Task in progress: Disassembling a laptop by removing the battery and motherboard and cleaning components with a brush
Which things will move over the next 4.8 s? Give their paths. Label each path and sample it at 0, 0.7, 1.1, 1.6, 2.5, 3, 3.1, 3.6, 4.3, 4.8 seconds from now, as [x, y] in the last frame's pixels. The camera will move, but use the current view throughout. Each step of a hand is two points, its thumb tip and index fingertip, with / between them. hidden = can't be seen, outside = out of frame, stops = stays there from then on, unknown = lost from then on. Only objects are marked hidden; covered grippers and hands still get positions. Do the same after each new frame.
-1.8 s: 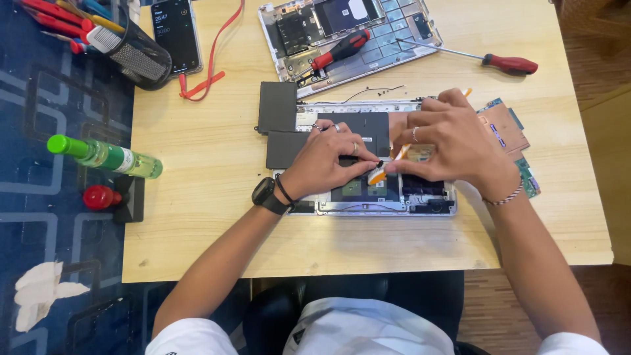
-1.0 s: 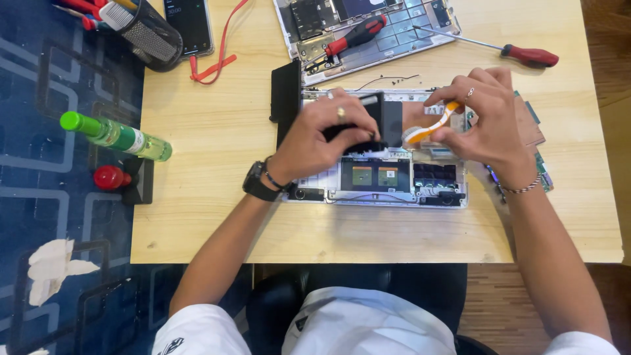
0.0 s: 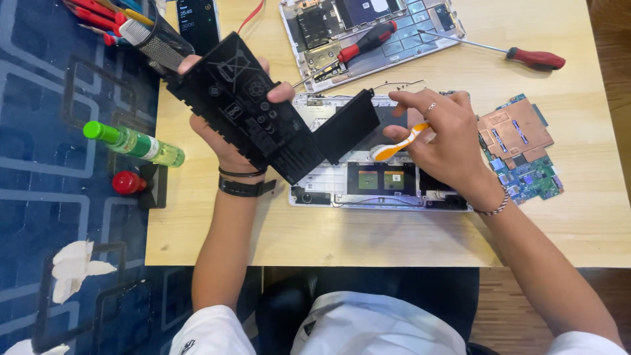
black L-shaped laptop battery: [271, 128] [365, 137] [429, 190] [407, 99] [401, 92] [401, 86] [402, 86] [399, 83] [394, 80] [398, 86]
orange and white toothbrush: [419, 129] [504, 101] [516, 100] [493, 109] [482, 95] [483, 98] [467, 99] [501, 90] [458, 113] [490, 93]
left hand: [210, 109]/[187, 77] [258, 83]/[275, 72] [377, 200]/[404, 194] [369, 143]/[394, 112] [372, 135]/[382, 101] [372, 132]/[384, 97] [372, 134]/[386, 98] [370, 129]/[382, 100] [366, 126]/[373, 89] [370, 129]/[380, 95]
right hand: [385, 126]/[390, 99] [460, 86]/[455, 100] [463, 88]/[464, 96] [481, 124]/[482, 112] [453, 117]/[468, 97] [453, 125]/[463, 105] [435, 120]/[452, 106] [467, 98]/[478, 97] [406, 128]/[441, 120] [447, 102]/[472, 96]

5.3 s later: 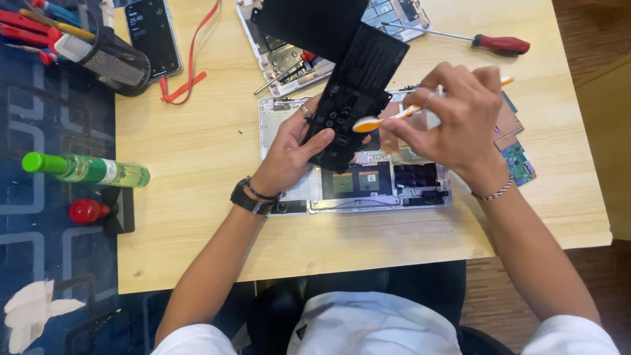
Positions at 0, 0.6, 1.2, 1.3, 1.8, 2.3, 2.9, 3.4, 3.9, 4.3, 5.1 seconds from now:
black L-shaped laptop battery: [357, 84] [364, 83] [361, 84] [363, 84] [347, 77] [349, 80] [348, 82] [345, 78] [351, 80] [348, 77] [323, 56]
orange and white toothbrush: [426, 104] [443, 94] [485, 89] [479, 98] [446, 106] [433, 105] [438, 105] [439, 97] [443, 93] [448, 90] [428, 102]
left hand: [333, 133]/[339, 94] [336, 134]/[341, 92] [328, 139]/[338, 99] [328, 141]/[338, 102] [324, 137]/[325, 103] [326, 136]/[330, 99] [328, 139]/[332, 110] [325, 133]/[325, 98] [327, 134]/[325, 97] [327, 133]/[331, 98] [316, 117]/[313, 77]
right hand: [377, 126]/[408, 109] [403, 110]/[427, 97] [435, 110]/[462, 92] [436, 122]/[454, 101] [427, 116]/[428, 109] [393, 119]/[417, 102] [403, 119]/[420, 107] [402, 107]/[423, 101] [408, 100]/[426, 97] [415, 99]/[433, 94] [417, 103]/[414, 107]

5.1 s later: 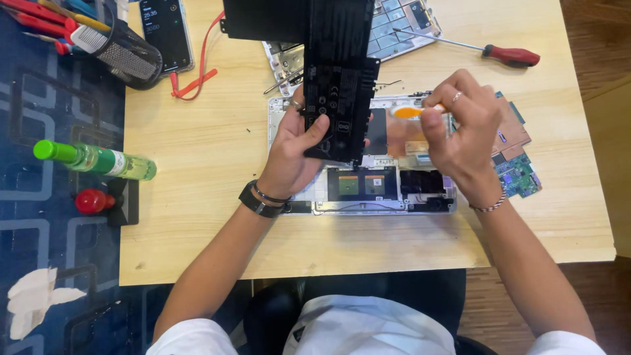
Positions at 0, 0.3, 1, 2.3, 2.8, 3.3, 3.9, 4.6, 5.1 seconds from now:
black L-shaped laptop battery: [337, 59] [322, 54] [321, 81] [237, 131] [255, 105] [222, 118] [197, 121] [200, 126] [199, 127]
orange and white toothbrush: [439, 109] [397, 133] [428, 138] [455, 100] [512, 77] [522, 75] [526, 76] [548, 64] [570, 68]
left hand: [327, 119]/[326, 80] [319, 114]/[309, 77] [310, 106]/[312, 85] [259, 160]/[274, 132] [224, 101]/[265, 75] [212, 178]/[211, 121] [208, 148]/[195, 116] [213, 142]/[197, 115] [215, 149]/[202, 121]
right hand: [429, 109]/[425, 113] [370, 145]/[367, 134] [389, 129]/[396, 150] [429, 85]/[418, 99] [488, 55]/[476, 86] [501, 50]/[483, 79] [504, 50]/[488, 79] [522, 49]/[515, 77] [539, 45]/[530, 89]

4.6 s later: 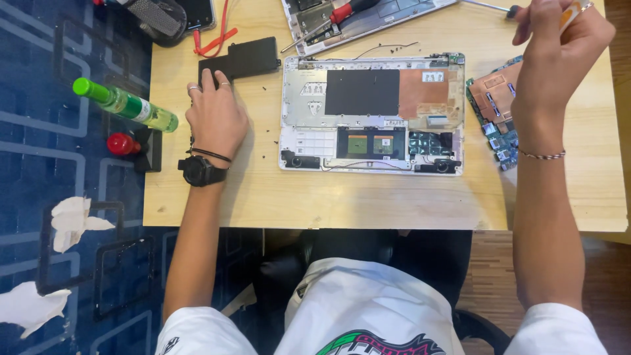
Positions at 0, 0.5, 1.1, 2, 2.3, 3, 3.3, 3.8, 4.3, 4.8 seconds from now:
orange and white toothbrush: [567, 18] [591, 24] [540, 117] [534, 122] [516, 94] [501, 41] [516, 32] [500, 48] [475, 53] [480, 75]
green motherboard with copper heat plate: [503, 108] [503, 108] [525, 110] [518, 88] [448, 60] [403, 70] [403, 61] [390, 59] [365, 20] [373, 18]
left hand: [231, 100]/[216, 73] [232, 106]/[220, 79] [337, 67]/[328, 35] [466, 102]/[470, 60] [429, 72]/[432, 77] [387, 61]/[399, 71] [387, 62]/[391, 86] [382, 45]/[385, 78] [344, 33]/[351, 18] [350, 31]/[359, 17]
right hand: [541, 2]/[532, 33] outside/[548, 48] [481, 136]/[555, 87] [476, 125]/[589, 61] [454, 94]/[528, 22] [496, 35]/[460, 49] [530, 22]/[482, 60] [524, 39]/[472, 61] [456, 54]/[447, 62] [434, 72]/[443, 77]

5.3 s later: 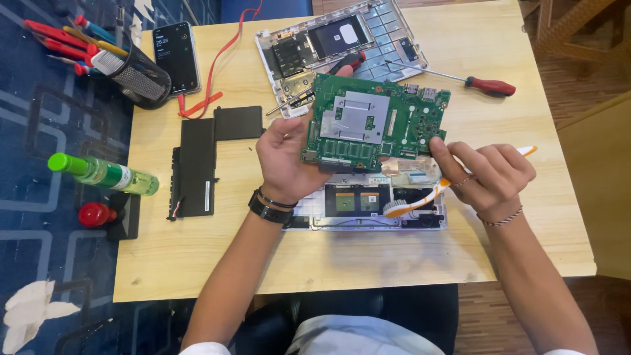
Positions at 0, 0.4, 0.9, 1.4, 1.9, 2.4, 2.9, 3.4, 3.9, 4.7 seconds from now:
orange and white toothbrush: [449, 182] [453, 178] [457, 178] [465, 169] [472, 165] [455, 151] [417, 155] [422, 147] [471, 122] [438, 147]
green motherboard with copper heat plate: [375, 120] [379, 124] [383, 126] [385, 125] [390, 124] [366, 92] [378, 97] [380, 99] [373, 98] [374, 94]
left hand: [302, 118]/[352, 71] [336, 126]/[350, 72] [339, 131]/[351, 78] [342, 133]/[354, 79] [351, 155]/[355, 82] [339, 128]/[326, 77] [349, 131]/[337, 86] [351, 132]/[340, 90] [349, 130]/[335, 87] [349, 131]/[330, 82]
right hand: [445, 143]/[431, 142] [443, 141]/[435, 140] [449, 145]/[443, 143] [454, 135]/[451, 131] [480, 128]/[464, 122] [429, 172]/[445, 132] [389, 178]/[409, 147] [386, 166]/[412, 138] [442, 132]/[461, 120] [406, 169]/[434, 141]

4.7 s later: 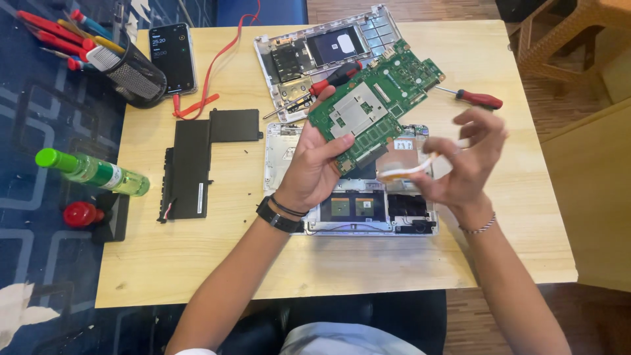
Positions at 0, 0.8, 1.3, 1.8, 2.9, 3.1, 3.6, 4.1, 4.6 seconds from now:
orange and white toothbrush: [436, 156] [415, 154] [453, 136] [425, 156] [426, 149] [447, 131] [445, 129] [410, 143] [427, 140]
green motherboard with copper heat plate: [375, 103] [383, 111] [375, 107] [378, 109] [374, 108] [370, 104] [370, 94] [387, 102] [389, 110]
left hand: [349, 138]/[331, 90] [358, 141]/[344, 98] [352, 139]/[336, 93] [354, 141]/[340, 97] [350, 140]/[343, 103] [349, 137]/[332, 96] [353, 136]/[330, 93] [359, 143]/[352, 110] [356, 144]/[356, 116]
right hand: [405, 176]/[431, 150] [381, 178]/[409, 146] [421, 154]/[444, 132] [395, 180]/[418, 149] [394, 170]/[417, 143] [419, 148]/[439, 128] [418, 139]/[439, 129] [378, 155]/[404, 139] [397, 149]/[420, 139]

